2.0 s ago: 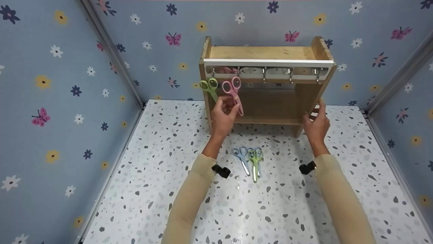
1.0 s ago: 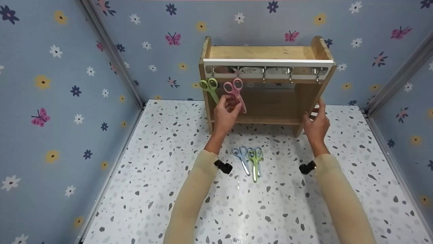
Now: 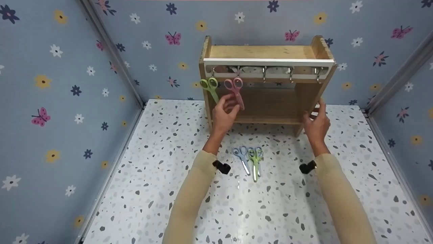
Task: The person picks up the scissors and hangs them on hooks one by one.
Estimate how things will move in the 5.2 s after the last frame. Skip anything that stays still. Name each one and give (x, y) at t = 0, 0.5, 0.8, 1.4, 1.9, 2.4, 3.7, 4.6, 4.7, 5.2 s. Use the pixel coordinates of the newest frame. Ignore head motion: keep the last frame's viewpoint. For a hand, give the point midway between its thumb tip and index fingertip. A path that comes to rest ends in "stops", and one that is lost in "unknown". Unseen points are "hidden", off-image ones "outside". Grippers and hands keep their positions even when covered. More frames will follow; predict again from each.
left hand: (233, 98) (232, 102) (231, 104) (232, 114) (232, 120) (234, 128) (236, 150) (235, 156) stops

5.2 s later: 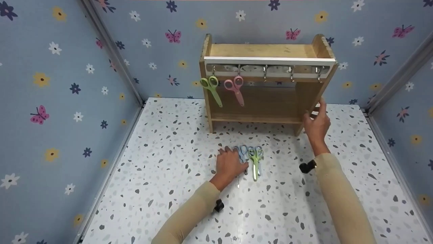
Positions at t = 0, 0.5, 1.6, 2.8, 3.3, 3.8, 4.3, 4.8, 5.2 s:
light blue scissors: (242, 157) (240, 156) (239, 154) (241, 154) (241, 153) (242, 152) (244, 149) (246, 146) (248, 142)
left hand: (235, 154) (232, 154) (228, 152) (230, 149) (231, 148) (232, 148) (236, 146) (237, 144) (238, 142)

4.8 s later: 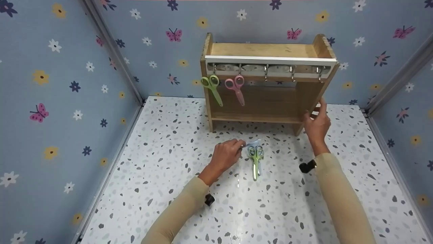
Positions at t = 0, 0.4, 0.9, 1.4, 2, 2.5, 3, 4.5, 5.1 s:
light blue scissors: (246, 145) (248, 141) (249, 138) (249, 134) (251, 129) (251, 125) (252, 121) (257, 104) (259, 99)
left hand: (237, 143) (238, 141) (240, 138) (241, 134) (243, 129) (243, 125) (244, 121) (249, 106) (251, 101)

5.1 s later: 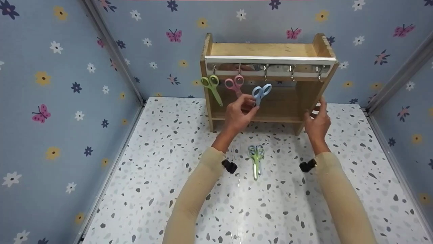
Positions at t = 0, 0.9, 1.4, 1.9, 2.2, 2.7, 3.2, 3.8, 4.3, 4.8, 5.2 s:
left hand: (251, 101) (252, 97) (254, 96) (253, 96) (253, 96) (252, 94) (254, 94) (254, 95) (253, 102) (254, 110) (254, 116)

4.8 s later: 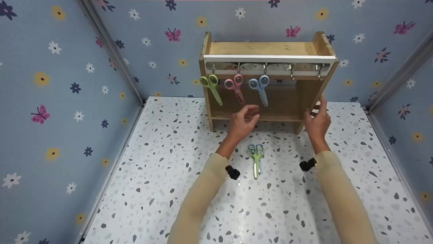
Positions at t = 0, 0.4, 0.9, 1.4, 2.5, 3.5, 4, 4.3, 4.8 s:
left hand: (254, 109) (254, 115) (255, 124) (255, 131) (250, 141) (248, 153) (248, 159) (248, 161) (250, 158)

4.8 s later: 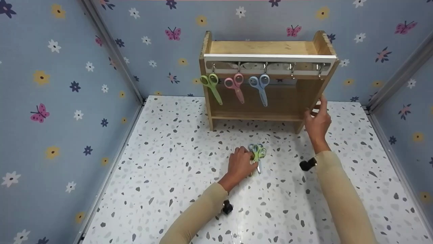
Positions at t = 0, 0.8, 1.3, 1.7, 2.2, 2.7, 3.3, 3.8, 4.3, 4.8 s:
green scissors: (256, 159) (256, 159) (257, 158) (257, 157) (258, 157) (259, 154) (260, 149) (262, 145) (265, 140) (266, 135)
left hand: (250, 158) (250, 157) (251, 157) (250, 157) (252, 156) (253, 154) (255, 150) (257, 145) (259, 140) (259, 136)

